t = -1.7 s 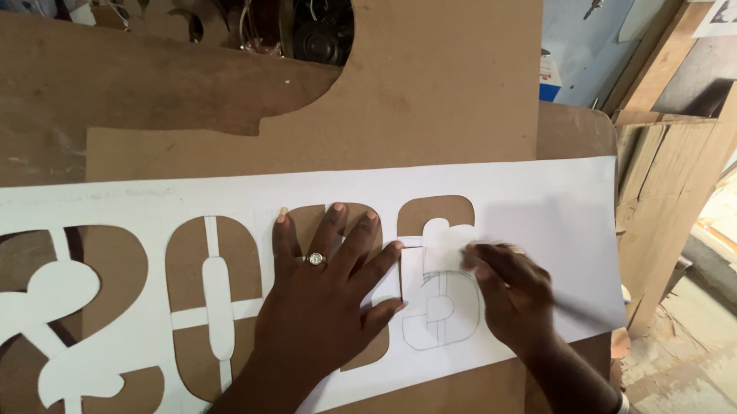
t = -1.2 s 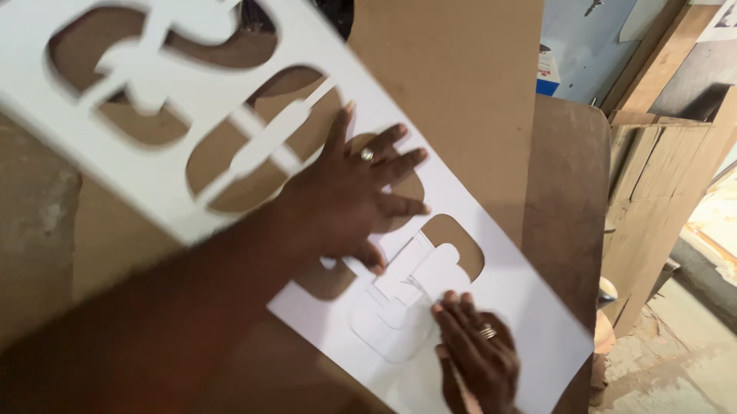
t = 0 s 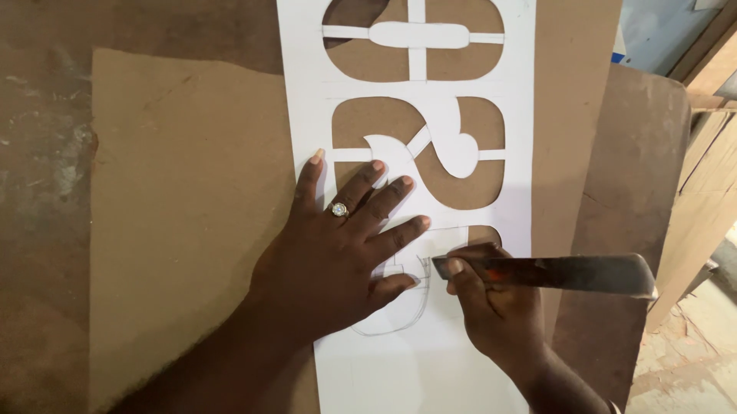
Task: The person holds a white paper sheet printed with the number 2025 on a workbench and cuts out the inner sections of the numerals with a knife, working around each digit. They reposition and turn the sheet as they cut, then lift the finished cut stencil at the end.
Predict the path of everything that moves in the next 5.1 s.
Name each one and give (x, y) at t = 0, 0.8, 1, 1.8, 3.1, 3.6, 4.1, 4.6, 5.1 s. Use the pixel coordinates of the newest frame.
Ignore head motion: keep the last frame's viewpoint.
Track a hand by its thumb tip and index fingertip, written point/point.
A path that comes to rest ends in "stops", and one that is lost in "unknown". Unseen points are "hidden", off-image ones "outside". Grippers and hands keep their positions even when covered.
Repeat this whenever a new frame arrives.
white paper number stencil sheet: (415, 159) (411, 159) (411, 159) (410, 159) (416, 164) (425, 174) (374, 100) (355, 132) (341, 158)
long flat metal knife: (544, 274) (522, 242) (523, 244) (534, 274) (532, 336) (527, 395) (513, 288) (528, 270) (586, 174)
left hand: (414, 286)/(420, 221) (406, 288)/(414, 224) (407, 289)/(415, 223) (407, 294)/(416, 223) (323, 386)/(316, 366) (339, 312)/(337, 279) (326, 279)/(276, 225) (408, 316)/(403, 258) (419, 310)/(415, 261)
right hand: (454, 264)/(450, 265) (439, 263)/(445, 274) (442, 266)/(447, 279) (450, 277)/(444, 282) (450, 296)/(448, 283) (448, 308)/(450, 296) (446, 217)/(451, 206) (461, 204)/(462, 186) (485, 173)/(483, 174)

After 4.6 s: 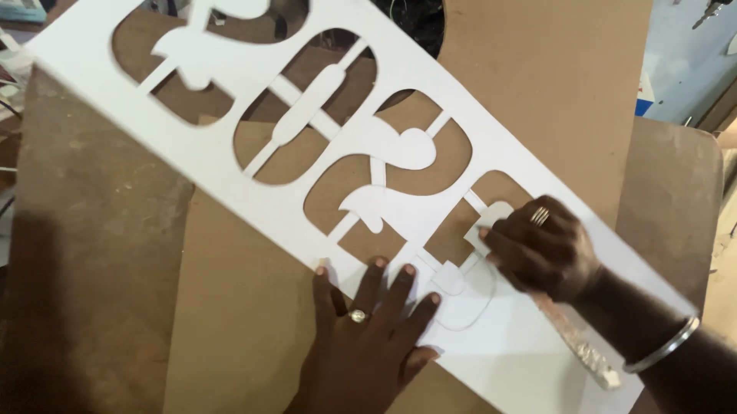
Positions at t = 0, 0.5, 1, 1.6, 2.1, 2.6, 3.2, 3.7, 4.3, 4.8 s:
white paper number stencil sheet: (388, 182) (375, 204) (379, 198) (381, 195) (379, 193) (385, 194) (377, 199) (380, 192) (378, 188) (375, 187)
long flat metal knife: (553, 310) (604, 220) (566, 280) (559, 257) (549, 259) (586, 342) (630, 278) (533, 267) (525, 249) (520, 244)
left hand: (438, 353)/(432, 296) (449, 347)/(444, 300) (450, 343)/(428, 285) (450, 340)/(427, 286) (448, 338)/(425, 284) (452, 343)/(414, 282) (419, 314)/(401, 244) (423, 319)/(397, 241) (420, 325)/(392, 240) (416, 326)/(392, 239)
right hand: (486, 247)/(486, 231) (508, 218)/(506, 219) (481, 271)/(471, 284) (481, 268)/(469, 274) (470, 272)/(461, 282) (502, 295)/(492, 295) (538, 260)/(529, 264) (448, 259)/(441, 265) (448, 257)/(438, 264) (444, 259)/(434, 269)

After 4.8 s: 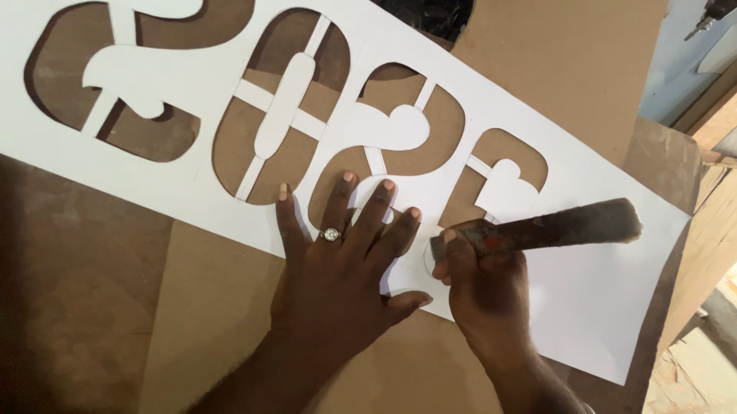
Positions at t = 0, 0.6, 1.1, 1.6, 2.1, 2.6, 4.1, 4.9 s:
white paper number stencil sheet: (389, 161) (388, 158) (386, 158) (387, 156) (388, 153) (391, 153) (383, 151) (383, 146)
long flat metal knife: (536, 232) (528, 232) (525, 239) (517, 244) (510, 249) (506, 253) (555, 230) (545, 207)
left hand: (424, 305)/(413, 211) (424, 303)/(411, 211) (422, 303)/(411, 211) (420, 303)/(411, 212) (421, 302)/(413, 212) (424, 300)/(417, 209) (416, 303)/(423, 242) (421, 294)/(423, 233)
right hand: (457, 240)/(443, 251) (445, 244)/(437, 256) (443, 256)/(435, 263) (441, 262)/(435, 264) (446, 267)/(439, 266) (452, 276)/(444, 264) (474, 239)/(468, 246) (460, 240)/(460, 238)

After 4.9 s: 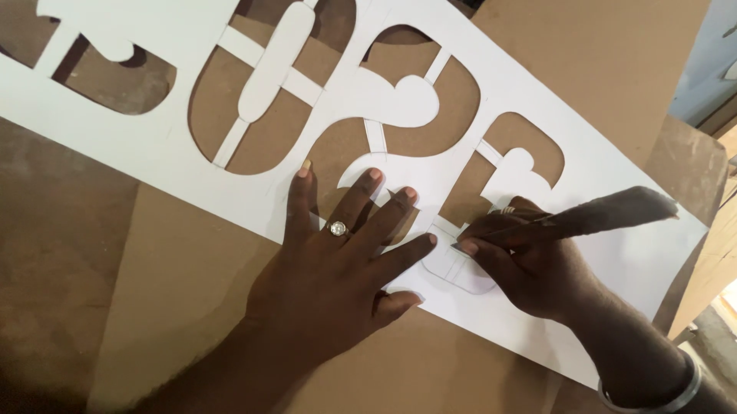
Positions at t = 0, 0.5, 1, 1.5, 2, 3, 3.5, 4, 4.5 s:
white paper number stencil sheet: (391, 138) (393, 139) (394, 137) (391, 141) (384, 153) (393, 140) (476, 153) (485, 148) (480, 142)
long flat metal knife: (564, 224) (521, 207) (500, 214) (543, 206) (557, 262) (598, 292) (537, 352) (546, 284) (541, 275)
left hand: (416, 307)/(426, 240) (414, 308)/(426, 242) (413, 306)/(428, 241) (411, 311)/(421, 233) (425, 305)/(425, 241) (346, 350)/(312, 287) (379, 323)/(374, 245) (380, 338)/(389, 264) (381, 335)/(385, 258)
right hand: (466, 250)/(465, 247) (454, 248)/(453, 242) (456, 255)/(461, 256) (469, 259)/(467, 257) (461, 288)/(457, 278) (492, 255)/(484, 246) (478, 281)/(466, 270) (458, 259)/(449, 266) (448, 253)/(442, 260)

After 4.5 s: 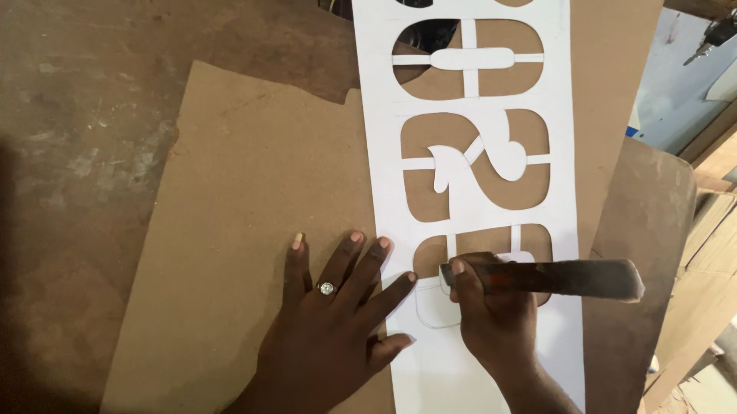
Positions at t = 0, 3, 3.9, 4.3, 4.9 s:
white paper number stencil sheet: (474, 169) (540, 219) (521, 195) (516, 195) (511, 194)
long flat metal knife: (541, 277) (614, 376) (550, 258) (547, 243) (547, 240)
left hand: (407, 345)/(404, 276) (428, 283)/(428, 233) (421, 276)/(416, 222) stops
right hand: (457, 265)/(452, 272) (525, 392)/(510, 395) (472, 248)/(462, 262) (470, 244)/(460, 263) (464, 248)/(456, 264)

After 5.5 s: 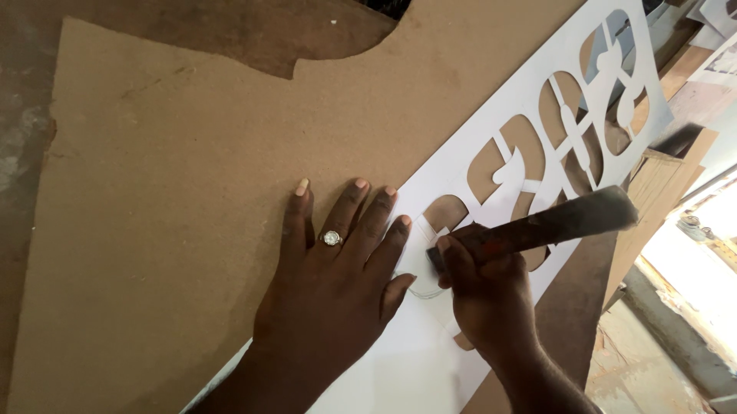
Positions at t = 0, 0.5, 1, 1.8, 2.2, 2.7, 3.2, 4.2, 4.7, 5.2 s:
white paper number stencil sheet: (512, 186) (515, 191) (518, 193) (556, 226) (565, 302) (564, 298) (563, 291) (559, 294) (561, 292) (576, 299)
long flat metal knife: (532, 231) (525, 229) (515, 234) (544, 356) (500, 383) (583, 268) (567, 252) (553, 234) (539, 239) (590, 311)
left hand: (408, 281)/(396, 221) (410, 283)/(398, 221) (409, 281)/(396, 223) (430, 306)/(462, 193) (439, 265)/(467, 173) (462, 242)/(464, 176) (464, 240)/(460, 174) stops
right hand: (443, 241)/(439, 261) (439, 252)/(436, 256) (443, 260)/(438, 257) (464, 307)/(456, 297) (423, 337)/(410, 321) (491, 256)/(479, 262) (479, 249)/(471, 261) (474, 261)/(471, 258) (481, 270)/(469, 263) (498, 283)/(488, 280)

